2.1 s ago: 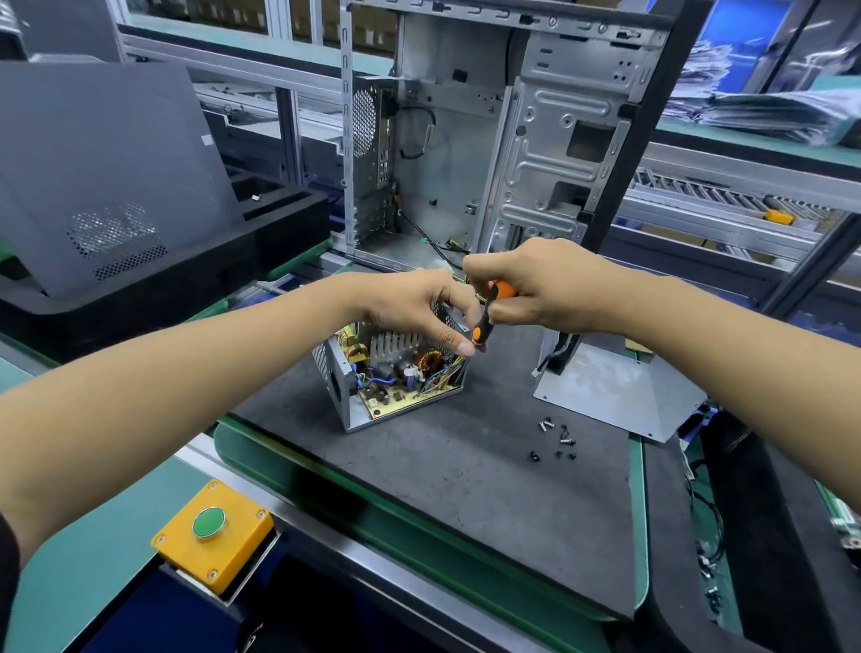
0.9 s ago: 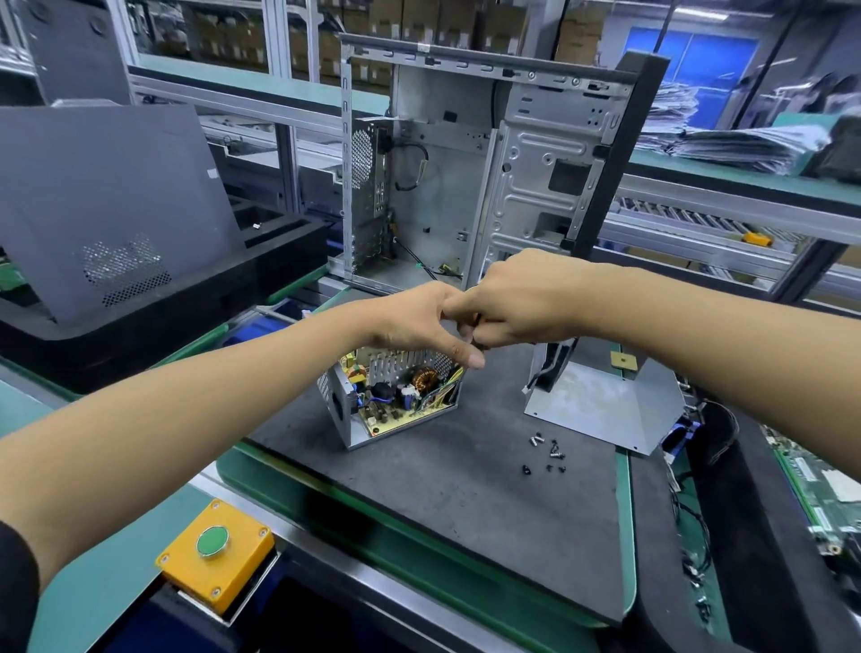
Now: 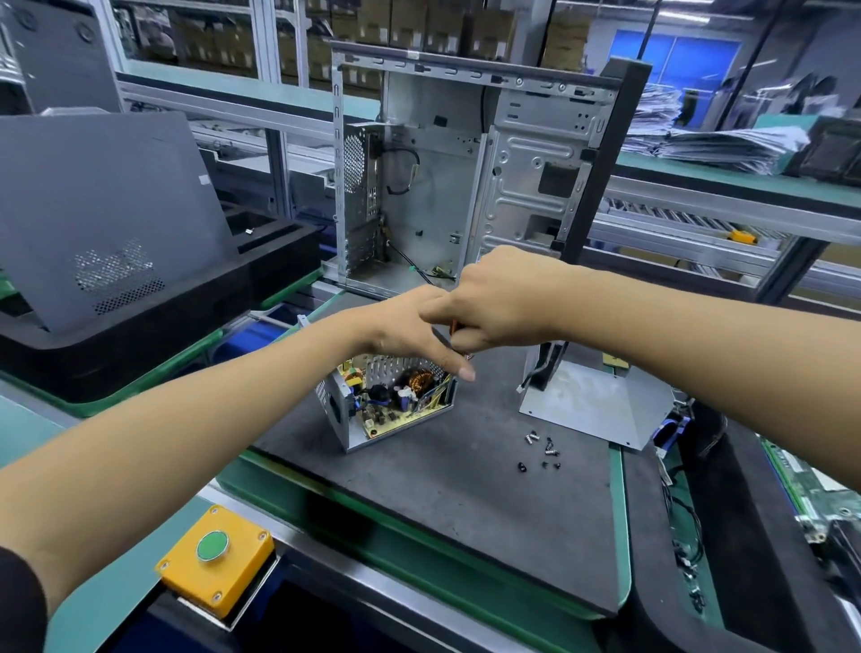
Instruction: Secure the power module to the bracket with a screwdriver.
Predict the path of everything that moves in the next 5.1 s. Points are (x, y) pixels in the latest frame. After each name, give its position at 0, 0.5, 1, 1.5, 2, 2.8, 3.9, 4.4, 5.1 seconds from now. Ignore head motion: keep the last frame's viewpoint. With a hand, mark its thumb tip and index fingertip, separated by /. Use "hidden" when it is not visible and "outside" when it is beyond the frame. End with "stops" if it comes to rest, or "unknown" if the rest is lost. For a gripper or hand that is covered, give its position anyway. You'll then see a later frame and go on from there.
orange and black screwdriver: (456, 331) (458, 348) (463, 357) (461, 336) (463, 358) (464, 337) (462, 321) (462, 312) (461, 320)
left hand: (471, 373)/(456, 347) (465, 381)/(448, 353) (466, 384)/(454, 358) (465, 373)/(461, 343) (467, 384)/(458, 360) (470, 371)/(465, 346) (471, 359)/(461, 332) (462, 350)/(448, 332) (466, 354)/(474, 327)
right hand: (450, 334)/(455, 317) (453, 342)/(452, 330) (463, 346)/(451, 344) (457, 337)/(459, 323) (464, 355)/(459, 349) (464, 337)/(449, 326) (467, 320)/(444, 310) (461, 319)/(455, 309) (470, 318)/(436, 313)

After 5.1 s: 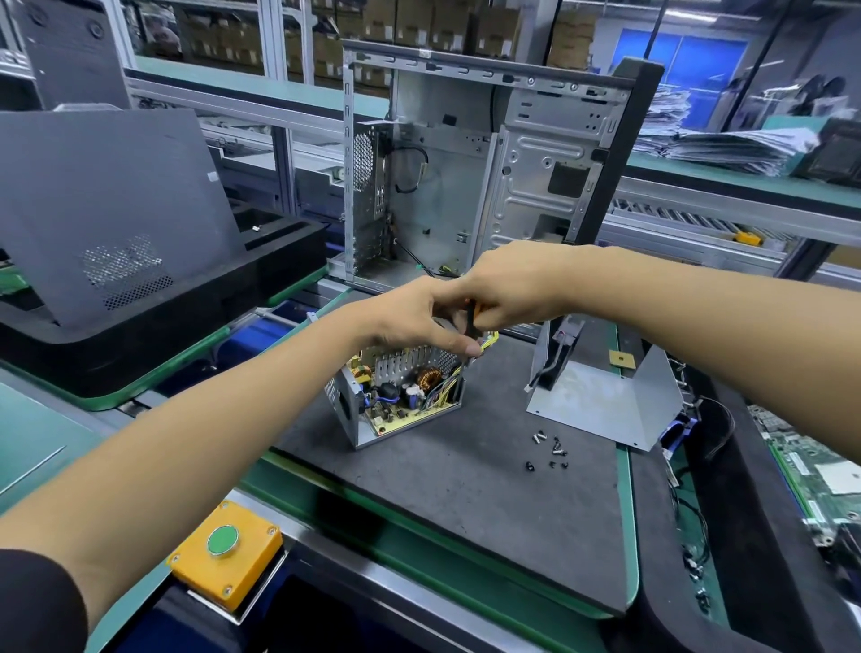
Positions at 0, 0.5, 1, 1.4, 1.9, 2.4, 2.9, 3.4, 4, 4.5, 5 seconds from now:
orange and black screwdriver: (472, 319) (469, 321) (478, 328) (474, 329) (473, 326) (474, 319) (471, 313) (469, 336) (492, 327) (472, 285) (465, 280)
open power supply module in metal bracket: (396, 388) (396, 388) (396, 388) (396, 388) (396, 388) (396, 388) (396, 388) (396, 388) (397, 393) (400, 378) (423, 374)
left hand: (476, 353)/(485, 326) (473, 355)/(467, 333) (481, 364)/(487, 335) (477, 363)/(488, 334) (476, 359)/(483, 336) (476, 355)/(481, 328) (475, 360)/(476, 334) (458, 359)/(481, 326) (457, 344)/(447, 339) (426, 320)/(419, 317) (396, 307)/(388, 300)
right hand: (481, 316)/(448, 312) (472, 322)/(458, 316) (484, 321)/(467, 318) (482, 318)/(460, 312) (473, 320)/(451, 317) (474, 321)/(465, 310) (462, 321)/(453, 311) (471, 316)/(467, 316) (497, 312)/(498, 311) (469, 286)/(471, 281) (455, 274)/(470, 270)

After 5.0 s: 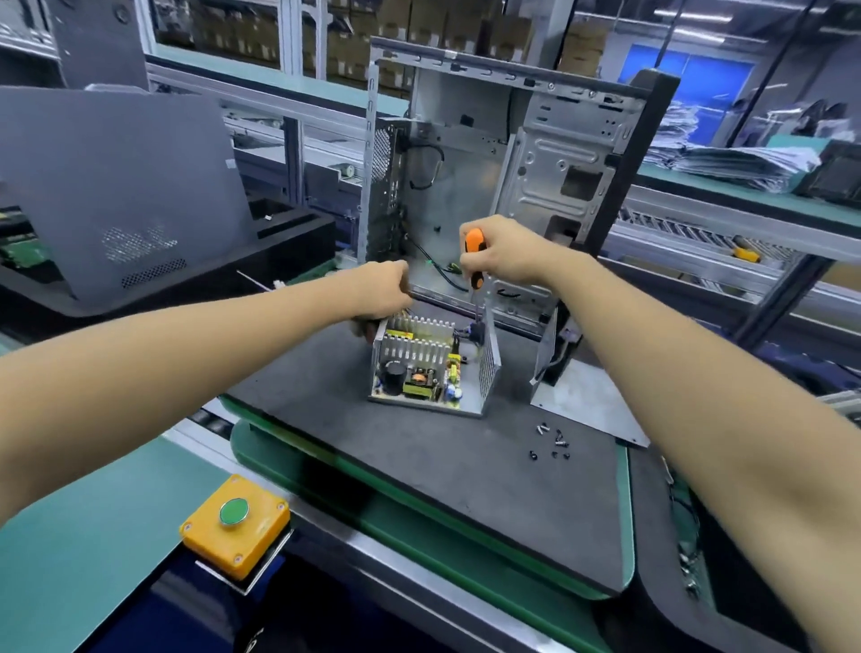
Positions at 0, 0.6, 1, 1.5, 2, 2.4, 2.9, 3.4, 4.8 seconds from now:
orange and black screwdriver: (476, 273) (490, 282) (495, 277) (493, 258) (475, 263) (476, 264) (475, 264) (484, 278) (481, 334)
small black screw: (534, 456) (501, 413) (478, 384) (450, 348) (449, 341) (449, 345) (447, 345) hidden hidden
left hand: (407, 297)/(398, 290) (538, 449)/(544, 444) (532, 449)/(534, 442) (444, 354)/(440, 336) (448, 348)/(440, 337) (442, 347)/(446, 339) (438, 345)/(440, 339) (438, 351)/(454, 355) (465, 409)/(464, 393)
right hand: (467, 268)/(481, 265) (472, 269)/(487, 271) (482, 262)/(494, 268) (483, 225)/(500, 231) (464, 241)/(477, 240) (462, 241)/(479, 240) (461, 241)/(480, 241) (466, 256)/(487, 255) (466, 316)/(483, 316)

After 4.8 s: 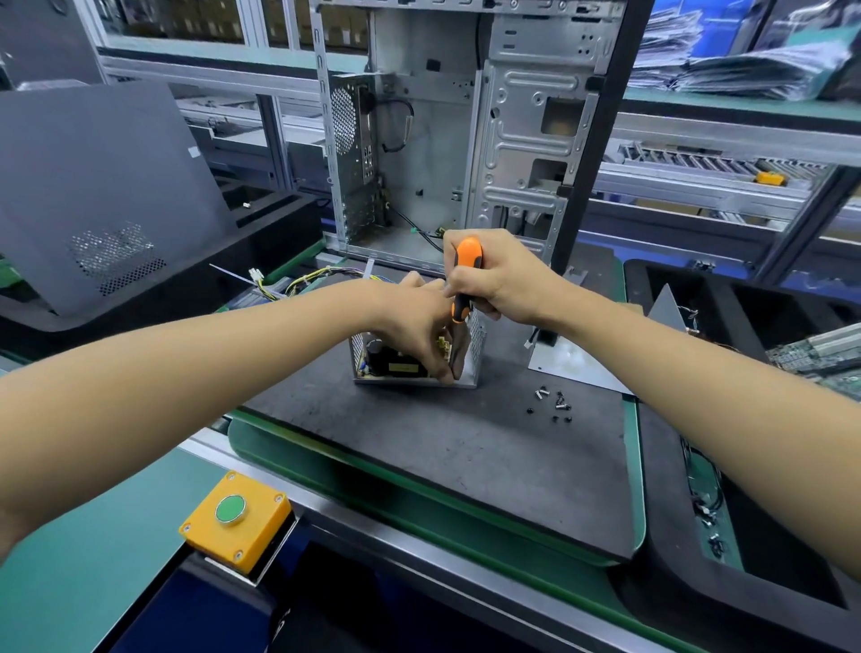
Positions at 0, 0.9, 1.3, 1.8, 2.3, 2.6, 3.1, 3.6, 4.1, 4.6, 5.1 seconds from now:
left hand: (456, 382)/(455, 365) (451, 378)/(452, 368) (453, 357)/(454, 343) (455, 355)/(452, 348) (456, 355)/(478, 320) (458, 351)/(457, 342) (465, 340)/(471, 315) (462, 347)/(466, 315) (460, 332)/(455, 309) (468, 328)/(460, 301) (463, 329)/(469, 300)
right hand: (442, 284)/(462, 282) (446, 293)/(460, 287) (451, 290)/(459, 285) (445, 291)/(457, 287) (435, 293)/(456, 285) (456, 274)/(445, 262) (463, 268)/(450, 254) (466, 277)/(459, 257) (450, 283)/(450, 268) (447, 279)/(445, 270) (459, 285)/(431, 279)

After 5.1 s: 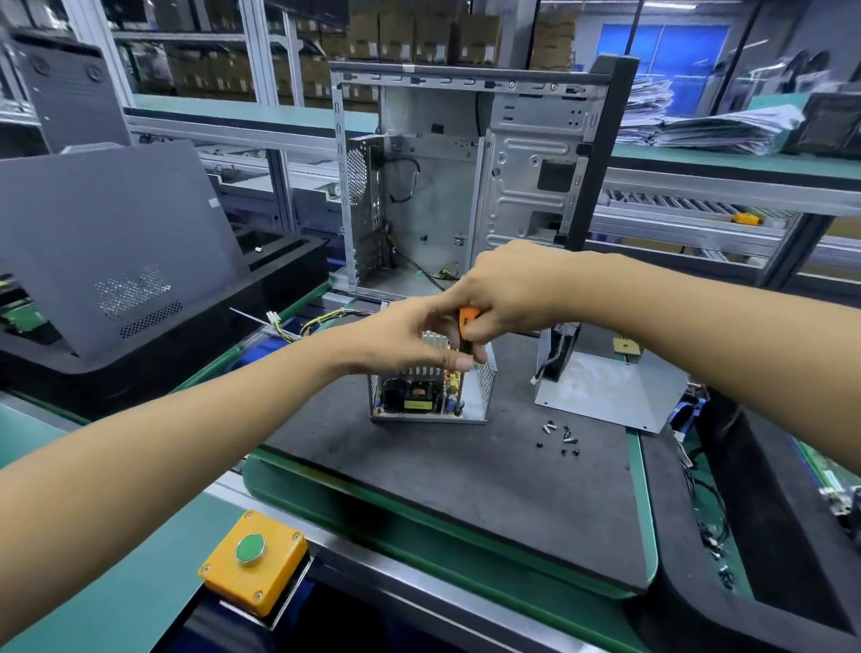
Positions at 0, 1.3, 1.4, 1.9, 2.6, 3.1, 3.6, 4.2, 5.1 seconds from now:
left hand: (475, 368)/(480, 341) (471, 361)/(471, 346) (477, 362)/(465, 343) (476, 361)/(467, 345) (476, 364)/(460, 351) (476, 356)/(456, 338) (471, 352)/(451, 348) (475, 357)/(468, 344) (482, 354)/(460, 335)
right hand: (471, 327)/(445, 321) (465, 333)/(466, 327) (457, 327)/(466, 323) (448, 303)/(452, 303) (431, 307)/(447, 302) (447, 286)/(461, 287) (450, 285)/(460, 288) (423, 296)/(441, 296) (436, 286)/(445, 286)

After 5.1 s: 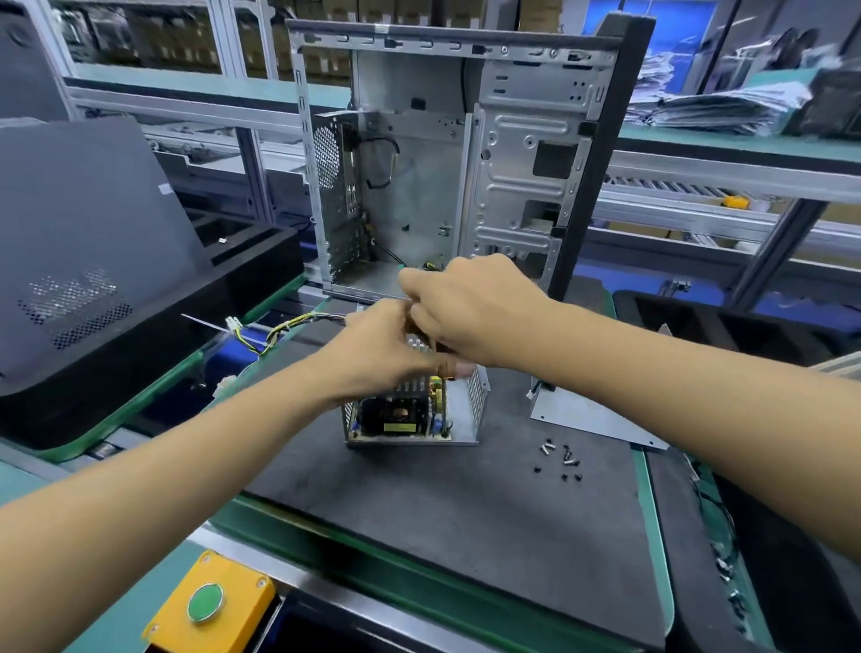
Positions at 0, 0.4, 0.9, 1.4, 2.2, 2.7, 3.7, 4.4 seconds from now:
orange and black screwdriver: (445, 353) (449, 349) (453, 354) (445, 349) (446, 347) (450, 356) (576, 371) (541, 372)
small black screw: (537, 470) (537, 470) (537, 470) (537, 470) (537, 470) (537, 470) hidden (510, 467)
left hand: (472, 371)/(446, 347) (470, 371)/(461, 349) (456, 374)/(450, 357) (449, 386)/(446, 372) (449, 380)/(465, 337) (446, 380)/(465, 347) (539, 454)/(537, 452) (511, 468)/(498, 451)
right hand: (418, 292)/(428, 292) (436, 313)/(440, 306) (436, 317)/(440, 316) (428, 352)/(439, 335) (426, 326)/(443, 323) (433, 336)/(445, 334) (555, 315)/(582, 340) (525, 315)/(543, 338)

